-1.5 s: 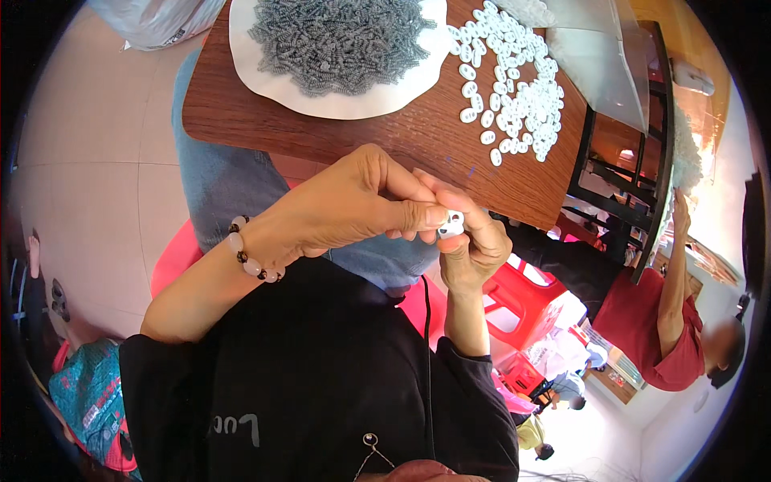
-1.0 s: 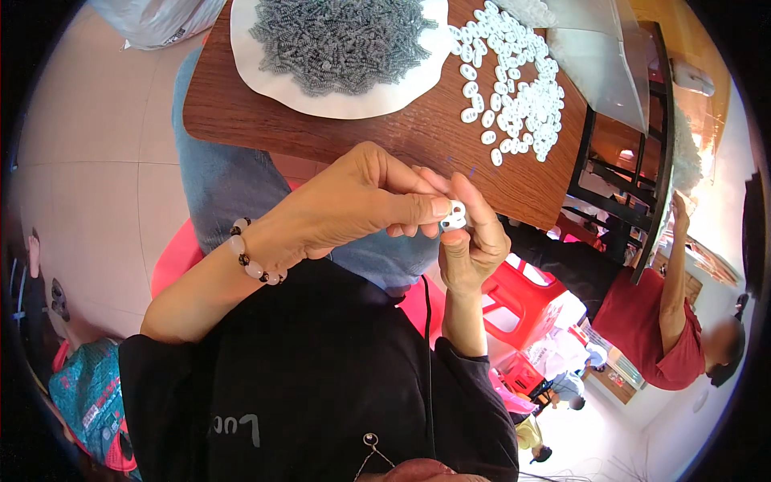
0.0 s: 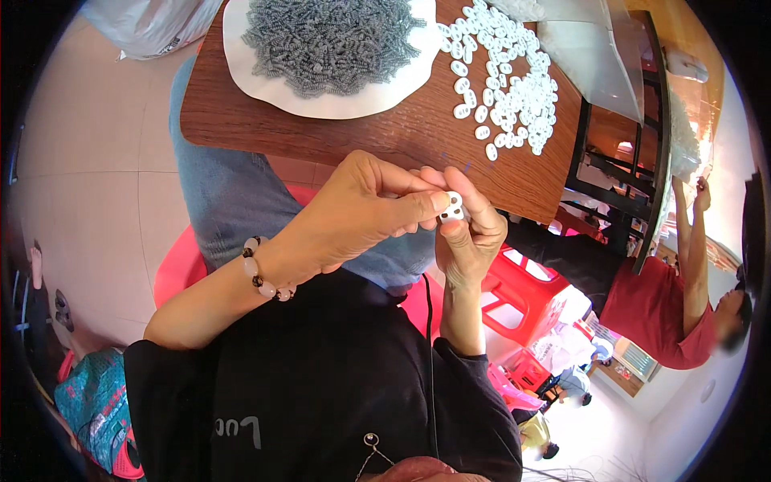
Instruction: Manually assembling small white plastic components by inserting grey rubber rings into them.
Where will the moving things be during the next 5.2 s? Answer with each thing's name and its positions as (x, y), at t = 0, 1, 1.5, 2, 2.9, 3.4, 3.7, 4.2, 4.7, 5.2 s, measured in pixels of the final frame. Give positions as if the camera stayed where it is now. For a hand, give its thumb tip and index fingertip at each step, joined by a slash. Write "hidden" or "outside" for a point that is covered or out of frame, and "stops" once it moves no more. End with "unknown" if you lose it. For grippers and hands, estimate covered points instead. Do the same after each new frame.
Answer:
white oval plastic component: (452, 207) (458, 214) (459, 215) (457, 209) (446, 186) (443, 188) (440, 183) stops
left hand: (446, 204)/(445, 217) (451, 208)/(441, 232) (449, 211)/(445, 230) (444, 212)/(445, 225) (438, 178)/(442, 198) (435, 181)/(429, 212) (430, 177)/(426, 208) (427, 166)/(429, 192) (423, 173)/(422, 200) (425, 171)/(422, 202)
right hand: (449, 228)/(450, 169) (452, 230)/(448, 185) (446, 233)/(447, 190) (448, 218)/(443, 192) (450, 198)/(446, 155) (439, 199)/(436, 162) (436, 194)/(433, 161) (439, 207)/(447, 144) (444, 199)/(438, 151) (436, 192)/(434, 154)

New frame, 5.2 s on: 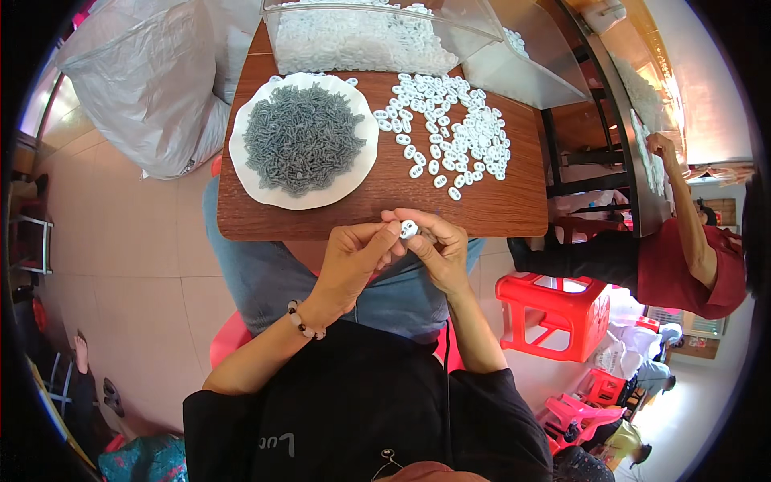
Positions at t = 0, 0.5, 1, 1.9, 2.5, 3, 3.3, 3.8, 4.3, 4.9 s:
white oval plastic component: hidden hidden hidden hidden hidden (458, 150) (457, 162) (437, 168) (429, 176) hidden
left hand: (394, 226)/(401, 249) (394, 226)/(404, 244) (388, 228)/(394, 250) (388, 219)/(395, 242) (359, 193)/(357, 188) (308, 167)/(303, 156) (311, 159)/(306, 157) (314, 159)/(306, 156) (313, 141)/(307, 143) (340, 143)/(340, 138)
right hand: (409, 239)/(400, 211) (418, 225)/(410, 206) (555, 58)/(558, 48) (448, 131)/(450, 123) (448, 133)/(454, 128) (463, 155)/(464, 145) (459, 169)/(461, 154) (437, 174)/(437, 159) (430, 182)/(428, 167) (368, 152)/(370, 148)

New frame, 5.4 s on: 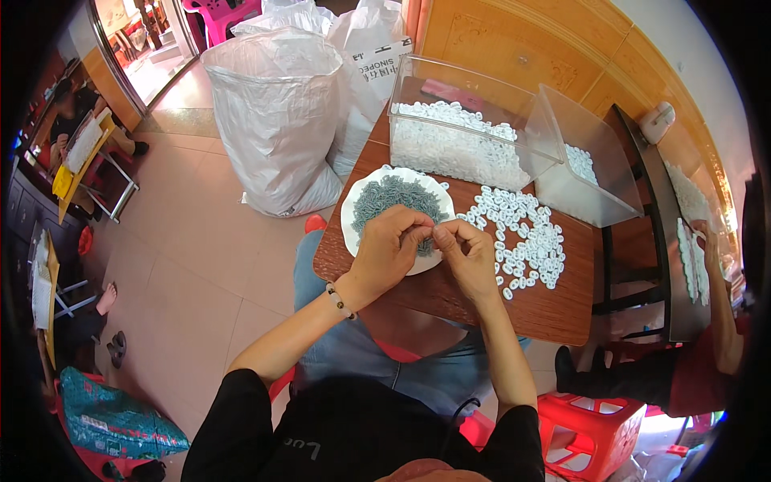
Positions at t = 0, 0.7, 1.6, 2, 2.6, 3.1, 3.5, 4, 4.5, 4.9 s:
white oval plastic component: hidden hidden (462, 278) (462, 290) (458, 292) (455, 291) (450, 294) (452, 288) stops
left hand: (427, 230)/(429, 225) (417, 219)/(415, 223) (450, 273)/(448, 287) (455, 283)/(451, 297) (452, 284)/(446, 296) (450, 285)/(446, 296) (447, 288)/(444, 293) (447, 286)/(444, 290) (443, 280)/(447, 289) (445, 286)/(449, 287)
right hand: (437, 232)/(433, 237) (431, 235)/(435, 233) (469, 279)/(465, 276) (471, 289)/(465, 292) (467, 291)/(463, 293) (464, 291)/(460, 294) (458, 292)/(454, 294) (459, 289)/(453, 290) (466, 285)/(458, 285) (466, 285)/(458, 284)

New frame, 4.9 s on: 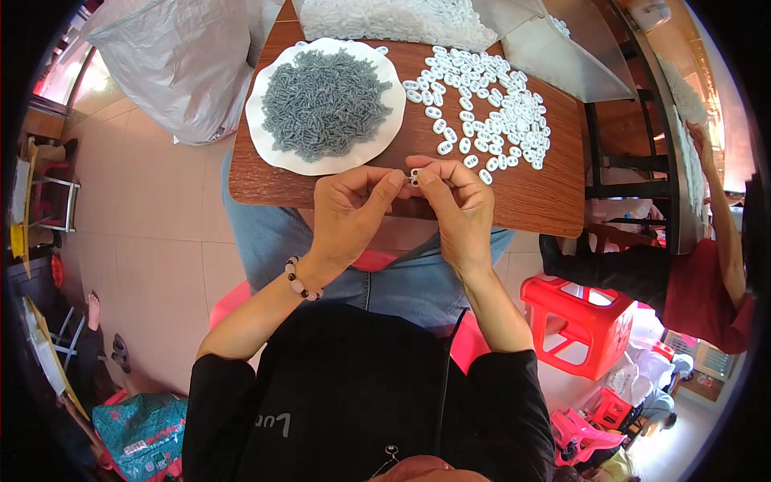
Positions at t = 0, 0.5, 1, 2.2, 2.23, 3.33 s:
white oval plastic component: (414, 177) (414, 178) (412, 178) (566, 200) (571, 202) (565, 207)
left hand: (399, 179)/(407, 178) (399, 178)/(405, 181) (400, 183)/(407, 181) (436, 122)/(444, 111) (437, 122)/(445, 111) (437, 95)/(449, 103)
right hand: (429, 173)/(417, 173) (429, 174)/(416, 175) (427, 175)/(415, 175) (576, 207)/(566, 196) (581, 209)/(570, 197) (576, 212)/(565, 205)

